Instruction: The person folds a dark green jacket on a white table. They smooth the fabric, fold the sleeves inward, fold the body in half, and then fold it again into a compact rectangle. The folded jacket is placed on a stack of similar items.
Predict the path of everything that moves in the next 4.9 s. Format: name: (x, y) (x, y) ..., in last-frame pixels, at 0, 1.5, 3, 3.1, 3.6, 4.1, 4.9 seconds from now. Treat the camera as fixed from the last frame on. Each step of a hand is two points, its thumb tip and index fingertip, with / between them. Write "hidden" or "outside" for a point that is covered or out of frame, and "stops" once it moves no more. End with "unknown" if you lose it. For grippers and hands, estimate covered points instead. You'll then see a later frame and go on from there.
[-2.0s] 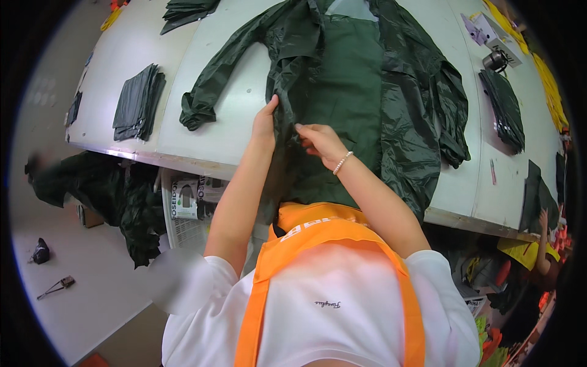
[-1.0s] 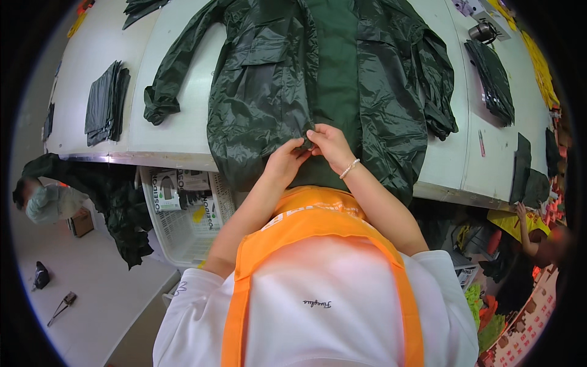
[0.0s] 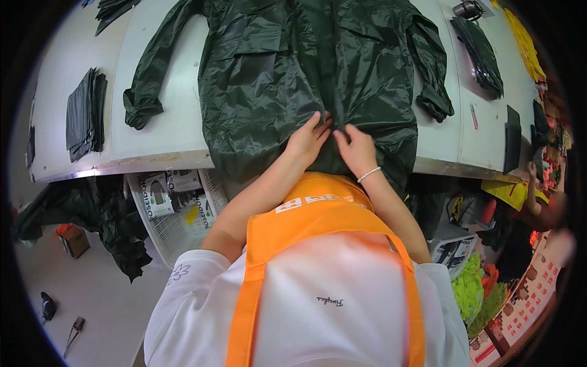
dark green rain jacket: (316, 69) (313, 56) (312, 43) (311, 45) (304, 59) (302, 51) (297, 26)
left hand: (317, 113)/(326, 115) (327, 124)/(331, 127) (317, 147)/(320, 149) (319, 151)/(319, 157) (312, 199)/(312, 212) (293, 150)/(289, 164) outside
right hand: (339, 130)/(346, 136) (336, 136)/(333, 136) (328, 140)/(327, 135) (329, 140)/(328, 136) outside outside outside

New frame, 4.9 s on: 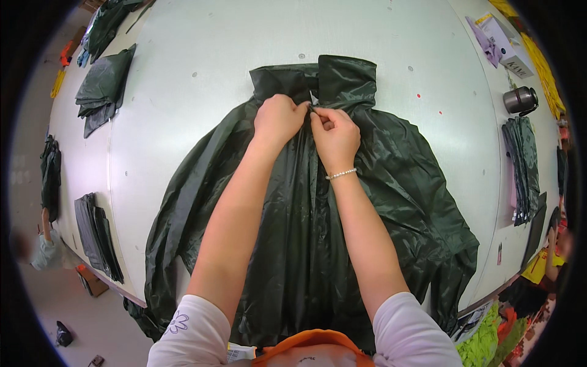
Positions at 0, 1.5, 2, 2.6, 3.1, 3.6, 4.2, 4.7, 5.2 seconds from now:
dark green rain jacket: (310, 211) (306, 220) (306, 238) (303, 237) (307, 243) (310, 270) (311, 273) (315, 258) (316, 258)
left hand: (305, 107)/(292, 117) (307, 96)/(305, 114) (307, 132)/(299, 129) (304, 195)/(301, 209) (307, 214)/(298, 206) (307, 284)/(299, 292) (192, 267)/(185, 262) (153, 195)/(148, 188) (245, 286)/(220, 269)
right hand: (315, 115)/(318, 113) (312, 117)/(313, 112) (312, 170)/(320, 147) (307, 208)/(311, 203) (309, 217)/(314, 208) (307, 292)/(309, 287) (427, 270)/(429, 267) (482, 177)/(484, 176) (411, 284)/(429, 269)

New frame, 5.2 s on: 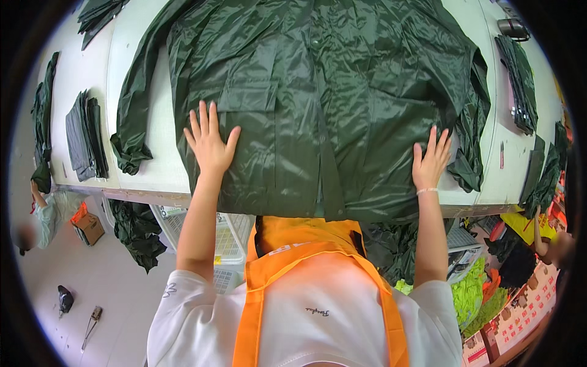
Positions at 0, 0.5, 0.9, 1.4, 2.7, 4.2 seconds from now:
dark green rain jacket: (316, 83) (321, 70) (319, 65) (320, 74) (322, 60) (328, 68)
left hand: (237, 125)/(213, 102) (322, 96)/(308, 108) (316, 86)/(316, 98) (316, 116)/(303, 108) (311, 168)/(308, 178) (304, 188)/(293, 167)
right hand: (417, 142)/(435, 126) (327, 108)/(330, 105) (319, 103)/(324, 106) (327, 110)/(340, 117) (312, 182)/(318, 180) (501, 135)/(508, 132)

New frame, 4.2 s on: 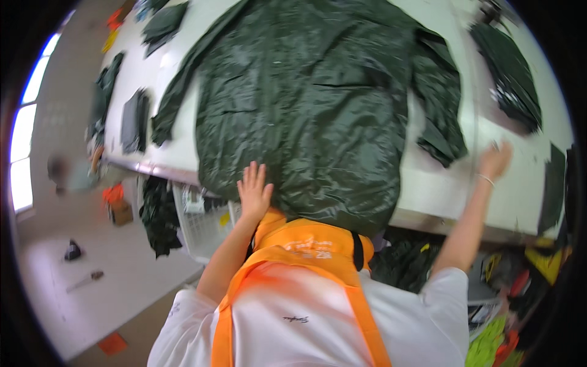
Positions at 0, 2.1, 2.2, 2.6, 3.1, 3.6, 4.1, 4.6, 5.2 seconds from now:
dark green rain jacket: (293, 92) (218, 95) (208, 98) (216, 109) (237, 104) (225, 109) (223, 107) (224, 108) (219, 108)
pink thread snips: hidden (215, 113) (201, 122) (147, 153) (174, 151) (161, 161) (152, 160) (150, 160) (140, 163)
left hand: (269, 186)/(261, 167) (149, 132)/(154, 132) (149, 132)/(154, 131) (171, 149)/(167, 152) (182, 159)/(190, 142) (175, 161)/(174, 139) (180, 158)/(184, 148) (176, 152)/(180, 148) (176, 154)/(180, 148)
right hand: (489, 142)/(498, 137) (232, 117)/(236, 113) (220, 123)/(223, 118) (169, 146)/(168, 125) (195, 153)/(199, 149) (187, 158)/(181, 146) (176, 148)/(177, 144) (180, 151)/(185, 144) (170, 155)/(172, 148)

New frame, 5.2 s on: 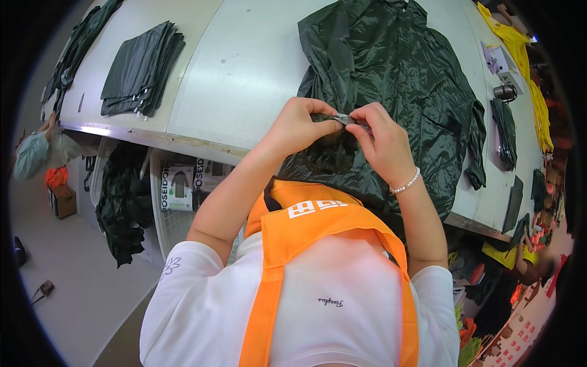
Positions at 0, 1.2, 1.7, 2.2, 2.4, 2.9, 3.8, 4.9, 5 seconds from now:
dark green rain jacket: (394, 99) (392, 100) (393, 102) (390, 102) (391, 103) (390, 108) (392, 105) (377, 108) (377, 108)
pink thread snips: (349, 120) (393, 121) (404, 135) (413, 148) (399, 163) (394, 167) (363, 137) (390, 152) (409, 164)
left hand: (336, 126)/(332, 120) (331, 124)/(332, 108) (307, 104)/(294, 100) (277, 108)/(266, 103) (307, 134)/(309, 128) (323, 155)/(317, 150) (325, 149)/(315, 148) (178, 140)/(175, 116) (192, 151)/(185, 126)
right hand: (350, 126)/(357, 119) (359, 114)/(384, 125) (371, 140)/(382, 124) (394, 137)/(405, 142) (385, 149)/(394, 155) (382, 168)/(391, 153) (366, 142)/(366, 139) (386, 154)/(396, 142) (411, 167)/(419, 157)

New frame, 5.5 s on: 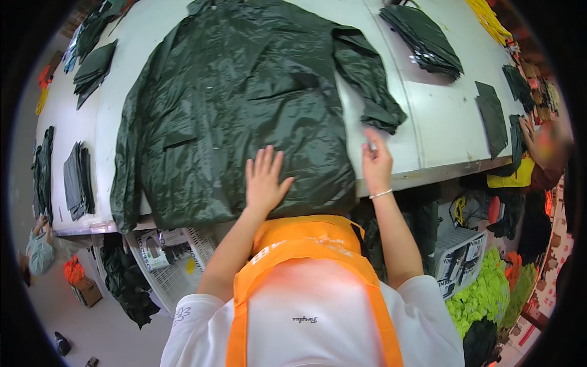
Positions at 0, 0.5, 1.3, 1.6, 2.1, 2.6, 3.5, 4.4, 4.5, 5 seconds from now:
pink thread snips: (371, 147) (399, 114) (383, 111) (394, 108) (395, 116) (390, 118) (382, 118) (386, 114) (381, 113) (391, 111)
left hand: (290, 179)/(280, 152) (299, 163)/(284, 137) (304, 143)/(307, 133) (355, 134)/(357, 98) (367, 126)/(368, 105) (358, 122)/(355, 115) (370, 124)/(362, 116) (366, 125)/(359, 115) (367, 125)/(359, 116) (363, 114)/(356, 110)
right hand: (364, 146)/(367, 133) (386, 110)/(388, 111) (363, 122)/(363, 117) (377, 121)/(373, 116) (380, 115)/(383, 109) (388, 124)/(388, 120) (379, 122)/(383, 116) (373, 116)/(375, 111) (369, 114)/(372, 110) (389, 116)/(390, 114)

